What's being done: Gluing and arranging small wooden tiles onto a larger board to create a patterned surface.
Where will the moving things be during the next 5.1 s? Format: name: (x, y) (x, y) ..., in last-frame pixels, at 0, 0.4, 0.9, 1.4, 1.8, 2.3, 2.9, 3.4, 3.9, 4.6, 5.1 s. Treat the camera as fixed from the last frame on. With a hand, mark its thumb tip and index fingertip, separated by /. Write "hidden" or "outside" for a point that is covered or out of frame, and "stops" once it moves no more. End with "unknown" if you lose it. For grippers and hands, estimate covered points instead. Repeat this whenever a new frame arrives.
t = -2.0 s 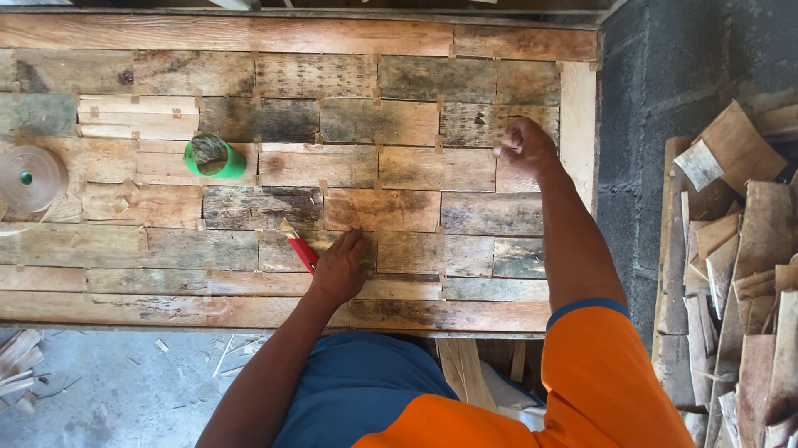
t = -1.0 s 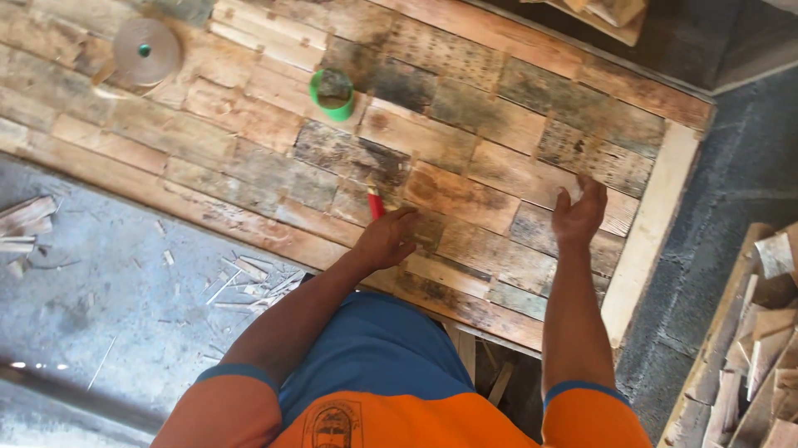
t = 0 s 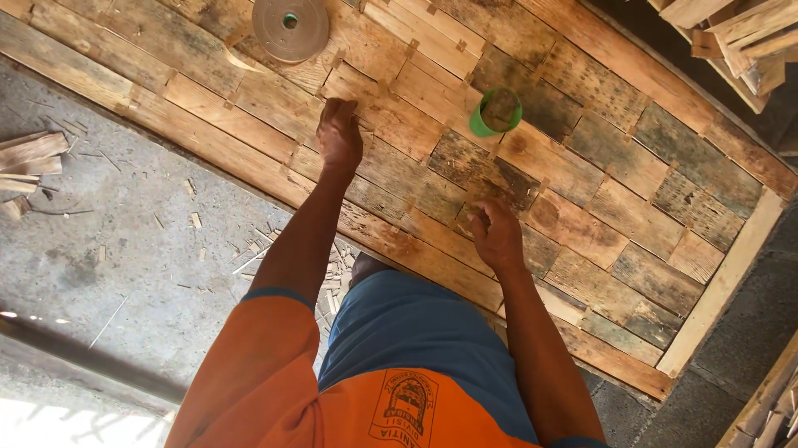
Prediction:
small brown paper tape strip: hidden (369, 102) (416, 123) (475, 150) (488, 145) (503, 138) (503, 126) (507, 132) (502, 121) stops
left hand: (354, 115)/(356, 104) (361, 95)/(363, 99) (401, 115)/(408, 126) (467, 151)/(469, 146) (486, 146)/(490, 134) (500, 134)/(504, 125) (494, 124)/(492, 96) (503, 121)/(496, 106) (506, 119)/(498, 103) (495, 119)/(499, 95) (497, 126)/(491, 105)
right hand: (472, 216)/(474, 205) (462, 216)/(464, 207) (454, 189)/(455, 181) (477, 158)/(479, 151) (491, 152)/(496, 152) (506, 144)/(513, 138) (513, 131)/(532, 129) (507, 137)/(525, 133) (510, 128)/(528, 129) (509, 135)/(527, 120) (522, 132)/(539, 115)

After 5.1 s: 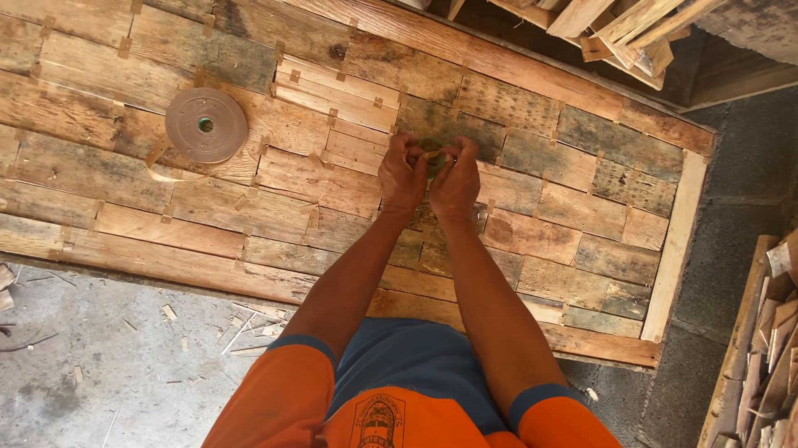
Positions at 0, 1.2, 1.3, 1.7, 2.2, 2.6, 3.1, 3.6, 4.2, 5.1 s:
small brown paper tape strip: (433, 154) (424, 155) (424, 154) (421, 154) (455, 187) (505, 218) (645, 234) (664, 183) (653, 179) (637, 179)
left hand: (426, 156)/(414, 139) (417, 153)/(407, 138) (417, 152)/(407, 138) (415, 155)/(402, 143) (451, 187)/(436, 171) (502, 225)/(490, 202) (480, 257)/(473, 242) (469, 275)/(462, 258) (479, 278)/(471, 261) (477, 280)/(469, 261)
right hand: (450, 156)/(459, 138) (440, 147)/(435, 148) (435, 146)/(434, 148) (452, 150)/(452, 149) (463, 187)/(462, 185) (510, 220)/(507, 219) (643, 229)/(644, 229) (664, 183)/(665, 182) (653, 178)/(652, 179) (637, 179)/(645, 180)

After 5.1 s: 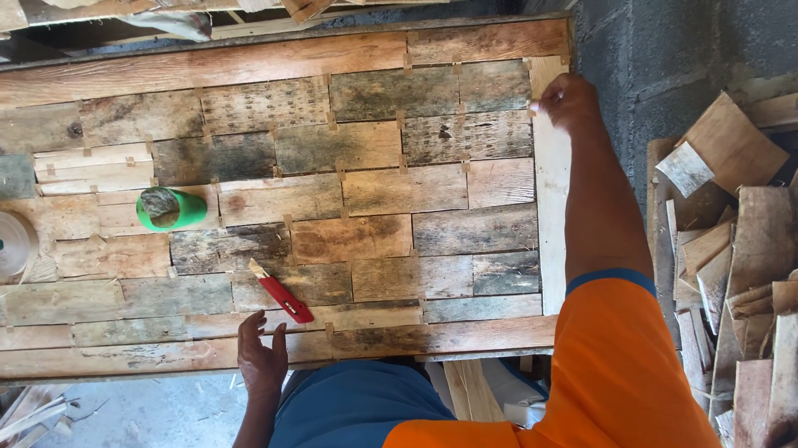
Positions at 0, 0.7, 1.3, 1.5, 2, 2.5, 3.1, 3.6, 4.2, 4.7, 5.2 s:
left hand: (283, 325)/(261, 311) (283, 327)/(261, 315) (282, 328)/(261, 316) (283, 328)/(261, 316) (283, 329)/(263, 316) (285, 330)/(264, 316) (284, 328)/(266, 315) (281, 328)/(263, 318) (275, 342)/(238, 339) (168, 318)/(159, 315) (157, 280)/(144, 273)
right hand: (531, 106)/(547, 101) (530, 102)/(554, 103) (536, 110)/(560, 106) (537, 112)/(554, 106) (534, 119)/(552, 105) (530, 101)/(554, 102) (535, 103)/(559, 100) (547, 117)/(565, 102) (564, 136)/(574, 129) (440, 239)/(446, 223) (255, 294)/(253, 278)

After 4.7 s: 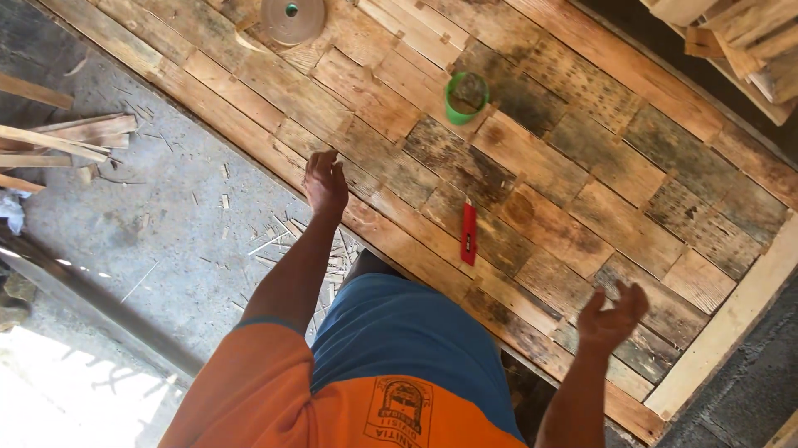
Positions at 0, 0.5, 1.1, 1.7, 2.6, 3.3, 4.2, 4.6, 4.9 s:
small brown paper tape strip: hidden hidden hidden (404, 114) (454, 95) (465, 100) (467, 104) (456, 92) (458, 90)
left hand: (340, 162)/(337, 154) (340, 123)/(337, 110) (354, 111)/(353, 96) (392, 107)/(391, 91) (440, 88)/(445, 82) (460, 92)/(456, 79) (460, 90)/(455, 78) (447, 86)/(455, 60) (450, 92)/(448, 65)
right hand: (602, 289)/(619, 282) (466, 214)/(476, 201) (396, 147)/(397, 144) (416, 119)/(425, 111) (463, 100)/(464, 106) (466, 106)/(469, 115) (470, 117)/(472, 127) (468, 101)/(470, 98) (472, 95)/(475, 84)

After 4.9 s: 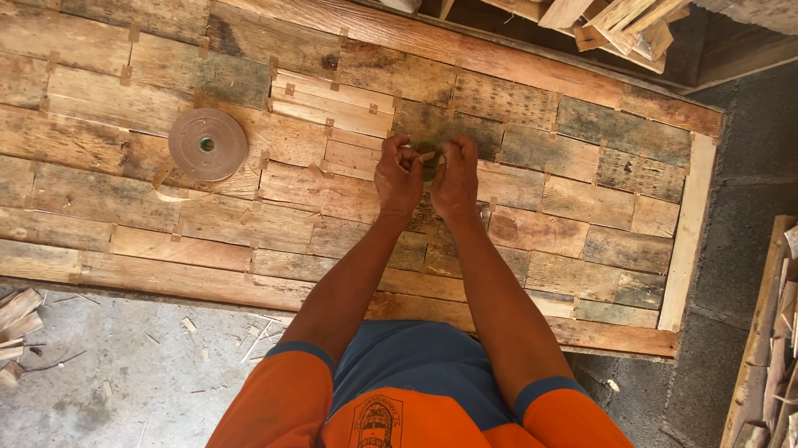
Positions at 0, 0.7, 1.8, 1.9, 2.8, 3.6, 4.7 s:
small brown paper tape strip: (426, 156) (419, 154) (423, 168) (431, 182) (575, 242) (662, 207) (653, 207)
left hand: (419, 159)/(407, 138) (413, 157)/(398, 138) (417, 172)/(401, 161) (425, 186)/(409, 174) (503, 262)/(490, 240) (478, 292)/(468, 278) (483, 295)/(472, 280)
right hand: (442, 156)/(441, 146) (427, 151)/(430, 149) (453, 161)/(462, 155) (449, 177)/(452, 174) (576, 245)/(575, 245) (667, 205)/(666, 204) (653, 204)/(659, 202)

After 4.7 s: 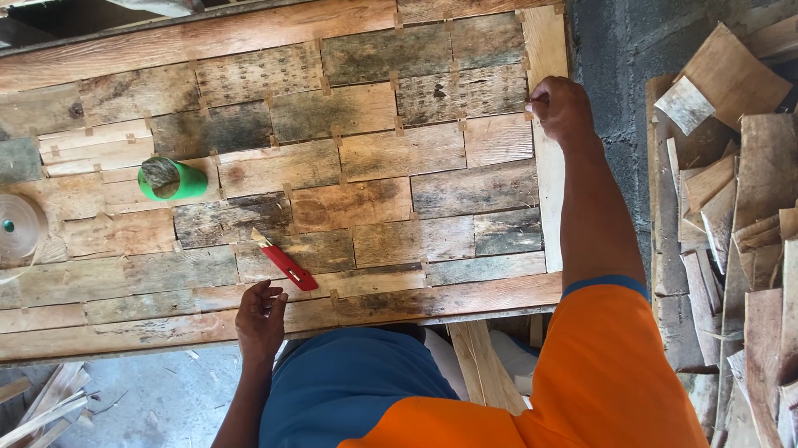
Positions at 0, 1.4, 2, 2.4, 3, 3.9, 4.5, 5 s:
left hand: (284, 297)/(270, 284) (280, 301)/(270, 291) (280, 301)/(270, 291) (281, 300)/(271, 289) (282, 298)/(272, 288) (273, 299)/(262, 288) (272, 301)/(261, 290) (266, 305)/(254, 296)
right hand: (527, 106)/(536, 101) (526, 122)/(526, 107) (526, 119)/(529, 109) (527, 120)/(531, 107) (542, 84)/(544, 86) (549, 67)/(579, 52) (566, 59)/(579, 58) (577, 63)/(586, 57)

